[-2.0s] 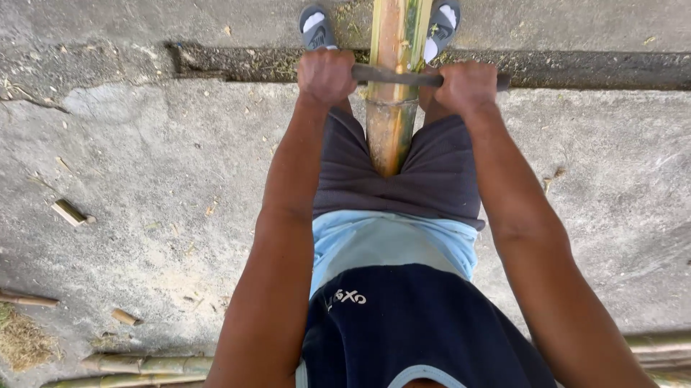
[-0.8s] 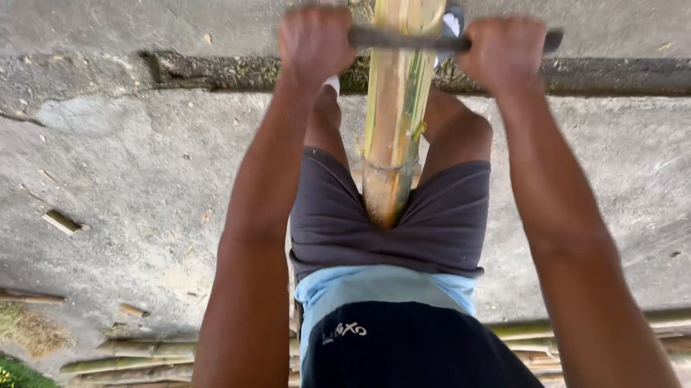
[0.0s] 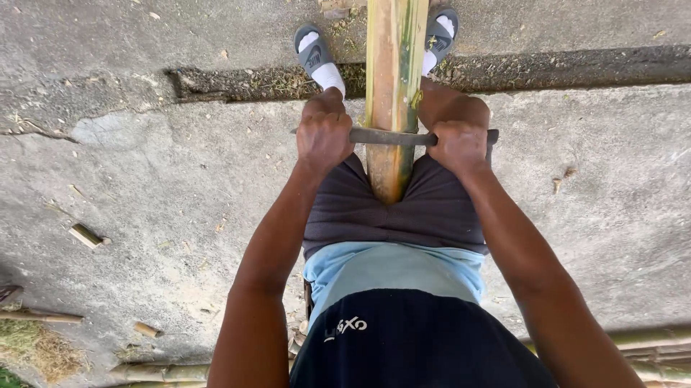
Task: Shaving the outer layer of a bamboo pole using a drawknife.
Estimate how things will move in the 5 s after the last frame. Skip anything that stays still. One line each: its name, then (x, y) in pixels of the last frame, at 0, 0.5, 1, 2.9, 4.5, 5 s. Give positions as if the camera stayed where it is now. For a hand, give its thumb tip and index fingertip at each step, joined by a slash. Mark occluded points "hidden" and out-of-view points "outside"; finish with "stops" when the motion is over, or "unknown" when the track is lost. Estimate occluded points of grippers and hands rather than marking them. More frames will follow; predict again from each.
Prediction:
dark metal drawknife: (397, 138) (401, 60) (405, 12) (413, 23) (417, 10) outside
left hand: (342, 118)/(336, 124) (339, 49)/(337, 47) outside (348, 25)/(342, 36) (348, 7)/(347, 11) outside
right hand: (433, 142)/(439, 139) (440, 70)/(447, 65) (449, 20)/(460, 8) (452, 39)/(464, 34) (466, 8)/(475, 2) outside/(479, 1)

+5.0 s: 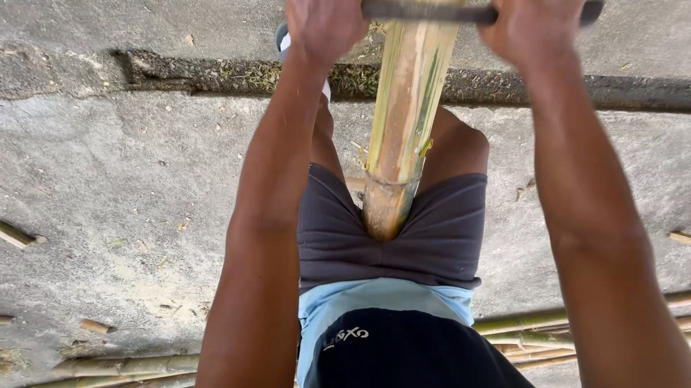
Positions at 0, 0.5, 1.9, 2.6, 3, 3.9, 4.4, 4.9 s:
dark metal drawknife: (436, 12) (434, 24) (437, 28) (443, 1) outside (414, 99) hidden hidden
left hand: (356, 7)/(350, 12) (357, 2)/(350, 5) (362, 8)/(361, 5) unknown
right hand: (479, 29)/(494, 32) (469, 17)/(495, 3) (487, 47)/(498, 53) (493, 19)/(510, 19) (482, 18)/(497, 11) (451, 107)/(456, 106) unknown

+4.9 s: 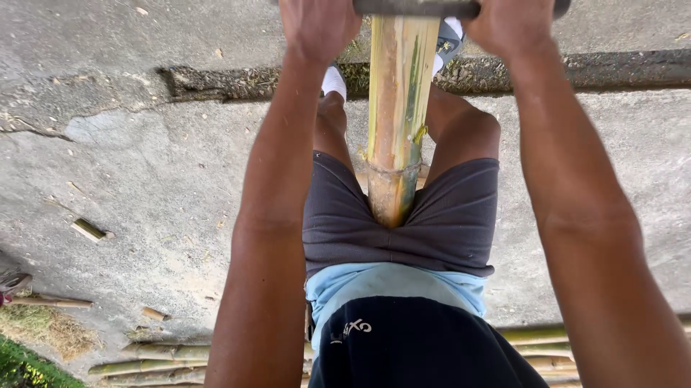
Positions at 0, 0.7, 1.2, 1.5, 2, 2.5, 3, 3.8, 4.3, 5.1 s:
dark metal drawknife: hidden (401, 135) (405, 121) (406, 106) (408, 67) (405, 103) (403, 134) (414, 44) (415, 50) (413, 77)

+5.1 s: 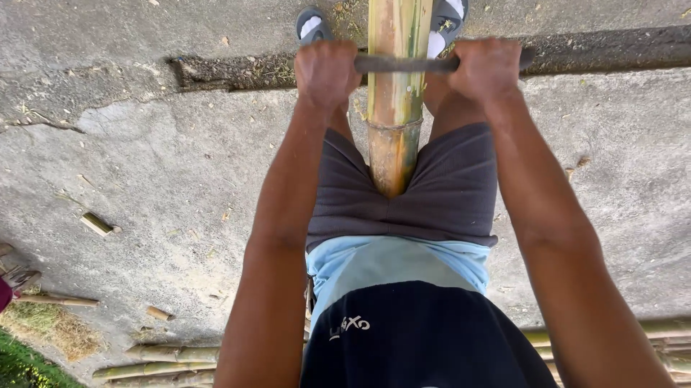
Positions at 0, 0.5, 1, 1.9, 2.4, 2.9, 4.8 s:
dark metal drawknife: (410, 65) (417, 27) outside (412, 32) outside outside outside

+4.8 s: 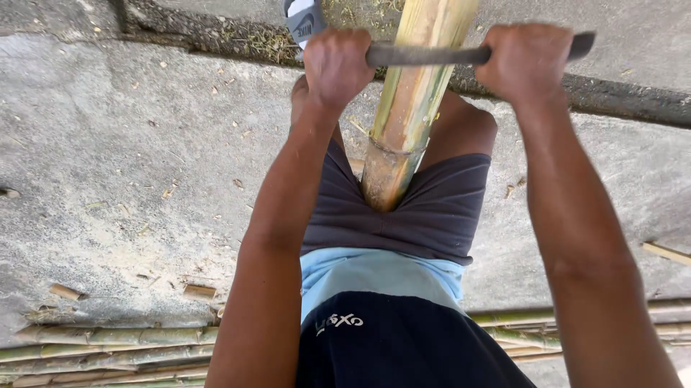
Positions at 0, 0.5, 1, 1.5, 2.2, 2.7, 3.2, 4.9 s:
dark metal drawknife: (438, 56) (420, 120) hidden hidden (418, 91) (429, 47) (440, 0) (445, 13)
left hand: (362, 43)/(359, 48) (364, 99)/(348, 111) unknown
right hand: (488, 52)/(497, 51) (462, 119)/(470, 117) unknown

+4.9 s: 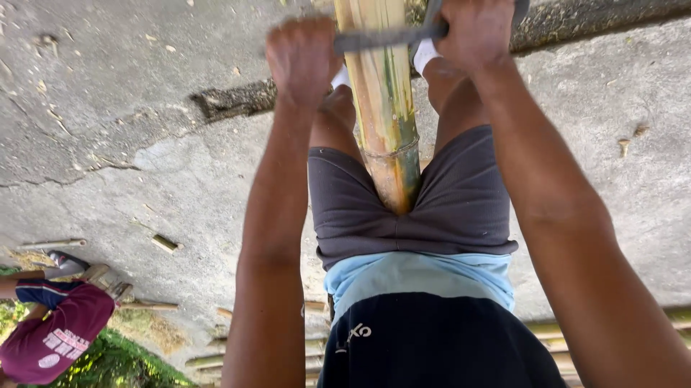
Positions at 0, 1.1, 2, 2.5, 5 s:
dark metal drawknife: (391, 38) (395, 20) (399, 86) (388, 18) outside
left hand: (317, 37)/(318, 47) (331, 19)/(329, 19) (344, 86)/(338, 92) (323, 9)/(320, 13) (345, 2)/outside

